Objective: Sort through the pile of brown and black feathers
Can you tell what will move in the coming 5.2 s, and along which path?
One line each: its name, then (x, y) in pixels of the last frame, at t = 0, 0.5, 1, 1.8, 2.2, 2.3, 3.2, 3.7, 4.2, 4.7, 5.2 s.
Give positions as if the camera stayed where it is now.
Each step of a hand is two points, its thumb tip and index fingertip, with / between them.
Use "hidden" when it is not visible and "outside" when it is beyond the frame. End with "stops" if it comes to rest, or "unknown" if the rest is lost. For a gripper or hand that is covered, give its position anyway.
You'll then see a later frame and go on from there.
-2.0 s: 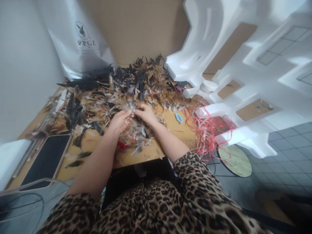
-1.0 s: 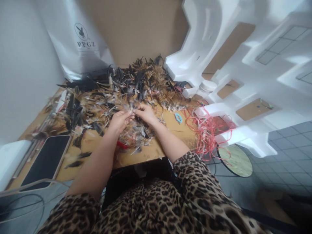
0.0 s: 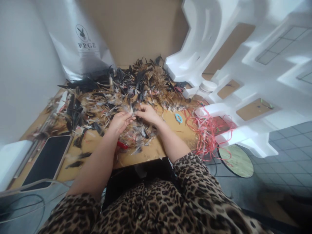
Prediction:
bunch of brown feathers: (130, 109) (131, 109) (127, 108) (126, 107) (127, 108) (127, 108) (130, 107) (133, 106) (133, 106) (121, 104) (120, 104)
left hand: (133, 113)/(133, 114) (135, 115)/(135, 115) (134, 113)/(133, 114) (132, 111)/(131, 112) (132, 111)/(131, 112) (133, 112)/(131, 113) (135, 114)/(134, 115) (137, 116)/(137, 117) (136, 115)/(136, 117) (126, 107)/(126, 108) (125, 107)/(126, 108)
right hand: (135, 113)/(138, 114) (136, 110)/(140, 112) (134, 110)/(135, 111) (134, 112)/(134, 113) (133, 111)/(134, 112) (133, 112)/(134, 113) (134, 110)/(137, 112) (134, 113)/(137, 115) (133, 112)/(135, 113) (141, 108)/(142, 109) (135, 112)/(133, 110)

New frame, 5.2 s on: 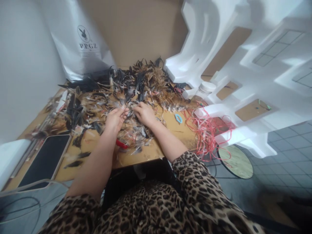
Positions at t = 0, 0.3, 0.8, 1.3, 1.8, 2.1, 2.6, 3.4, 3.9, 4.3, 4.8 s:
bunch of brown feathers: (120, 103) (120, 103) (122, 102) (125, 102) (128, 104) (129, 105) (130, 104) (120, 102) (121, 103) (126, 106) (119, 104)
white and tan feather: hidden hidden hidden hidden hidden hidden hidden hidden (137, 104) (137, 105) (134, 98)
left hand: (125, 106)/(126, 108) (125, 107)/(125, 108) (126, 107)/(125, 106) (129, 108)/(129, 109) (132, 110)/(132, 111) (133, 111)/(133, 112) (133, 112)/(134, 113) (124, 105)/(124, 108) (126, 107)/(126, 108) (132, 111)/(132, 111) (123, 108)/(123, 107)
right hand: (135, 112)/(133, 110) (138, 109)/(137, 111) (134, 110)/(134, 111) (135, 108)/(136, 111) (134, 108)/(136, 109) (133, 108)/(134, 109) (133, 109)/(137, 112) (137, 110)/(137, 110) (138, 106)/(138, 108) (136, 105)/(136, 107) (139, 102)/(137, 104)

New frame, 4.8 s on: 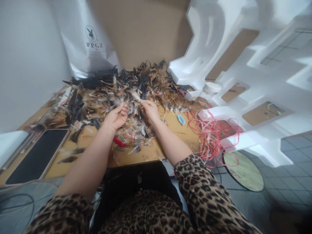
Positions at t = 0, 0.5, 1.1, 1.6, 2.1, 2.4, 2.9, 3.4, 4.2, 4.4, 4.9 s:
bunch of brown feathers: (120, 100) (121, 101) (124, 102) (127, 102) (128, 101) (125, 101) (124, 101) (126, 101) (127, 102) (130, 100) (132, 101)
white and tan feather: (136, 96) (134, 95) (129, 99) hidden hidden hidden hidden hidden hidden hidden hidden
left hand: (124, 105)/(124, 103) (127, 106)/(126, 105) (130, 109)/(131, 108) (134, 109)/(133, 110) (132, 108)/(132, 110) (130, 106)/(129, 106) (130, 105)/(128, 105) (131, 107)/(131, 107) (133, 108)/(132, 110) (134, 108)/(133, 110) (135, 112)/(135, 114)
right hand: (140, 100)/(138, 102) (137, 103)/(137, 103) (134, 105)/(134, 105) (135, 105)/(135, 106) (138, 104)/(137, 105) (137, 106)/(137, 107) (132, 110)/(132, 112) (132, 107)/(133, 106) (134, 104)/(136, 106) (133, 105)/(134, 107) (132, 109)/(136, 111)

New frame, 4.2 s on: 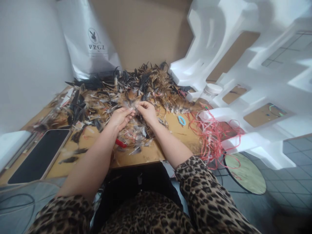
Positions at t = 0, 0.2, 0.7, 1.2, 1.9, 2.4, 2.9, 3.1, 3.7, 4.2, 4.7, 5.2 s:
bunch of brown feathers: (129, 103) (131, 101) (133, 102) (136, 103) (118, 96) (117, 95) (117, 95) (117, 95) (116, 96) (117, 96) (126, 100) (132, 104)
left hand: (134, 109)/(133, 111) (135, 109)/(134, 111) (136, 113)/(136, 115) (137, 112)/(137, 115) (123, 101)/(123, 103) (123, 101)/(124, 103) (122, 101)/(124, 103) (123, 101)/(123, 102) (123, 101)/(123, 102) (123, 101)/(123, 102) (129, 107)/(129, 107) (133, 113)/(134, 113)
right hand: (135, 105)/(137, 106) (134, 106)/(135, 108) (134, 110)/(137, 112) (134, 107)/(142, 112) (127, 127)/(129, 128) (129, 124)/(131, 125) (131, 134)/(132, 134) (131, 119)/(133, 120) (133, 128)/(133, 127) (128, 122)/(130, 124) (138, 107)/(140, 107) (146, 100)/(148, 101)

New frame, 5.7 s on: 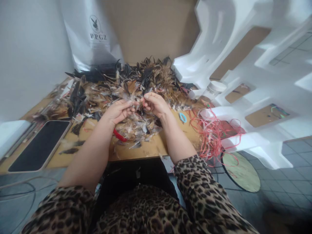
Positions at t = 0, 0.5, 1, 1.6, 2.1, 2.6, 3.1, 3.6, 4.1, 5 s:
bunch of brown feathers: (132, 96) (132, 95) (129, 92) (116, 89) (116, 88) (122, 89) (131, 92) (131, 92) (126, 90) (131, 94)
red feather: (119, 136) (119, 136) (119, 136) (119, 136) (122, 125) (124, 118) (128, 117) (127, 115) (134, 119) (134, 119)
left hand: (132, 103)/(135, 103) (135, 105)/(137, 104) (131, 102)/(131, 103) (124, 96)/(124, 97) (123, 95)/(124, 97) (128, 96)/(127, 99) (131, 100)/(130, 106) (132, 101)/(130, 107) (132, 100)/(133, 101) (134, 103)/(137, 103)
right hand: (144, 96)/(145, 97) (139, 99)/(140, 101) (139, 103)/(141, 104) (123, 129)/(126, 129) (127, 124)/(126, 126) (128, 116)/(129, 116) (129, 114)/(130, 114) (139, 106)/(141, 106) (150, 95)/(153, 97) (142, 100)/(145, 101)

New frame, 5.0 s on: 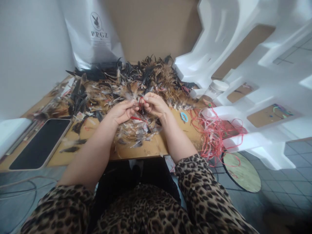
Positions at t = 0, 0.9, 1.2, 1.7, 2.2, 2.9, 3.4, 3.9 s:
bunch of brown feathers: (132, 93) (131, 94) (135, 95) (137, 96) (132, 101) (147, 109) (138, 103) (133, 103)
left hand: (135, 102)/(138, 102) (133, 101)/(134, 102) (137, 104)/(137, 104) (138, 105)/(138, 107) (136, 113)/(137, 116) (149, 116)/(146, 120) (138, 102)/(137, 105) (135, 111)/(137, 114)
right hand: (143, 99)/(146, 99) (141, 105)/(141, 106) (141, 99)/(141, 99) (143, 97)/(143, 97) (134, 106)/(134, 109) (144, 105)/(145, 106) (140, 104)/(142, 106) (135, 108)/(136, 110)

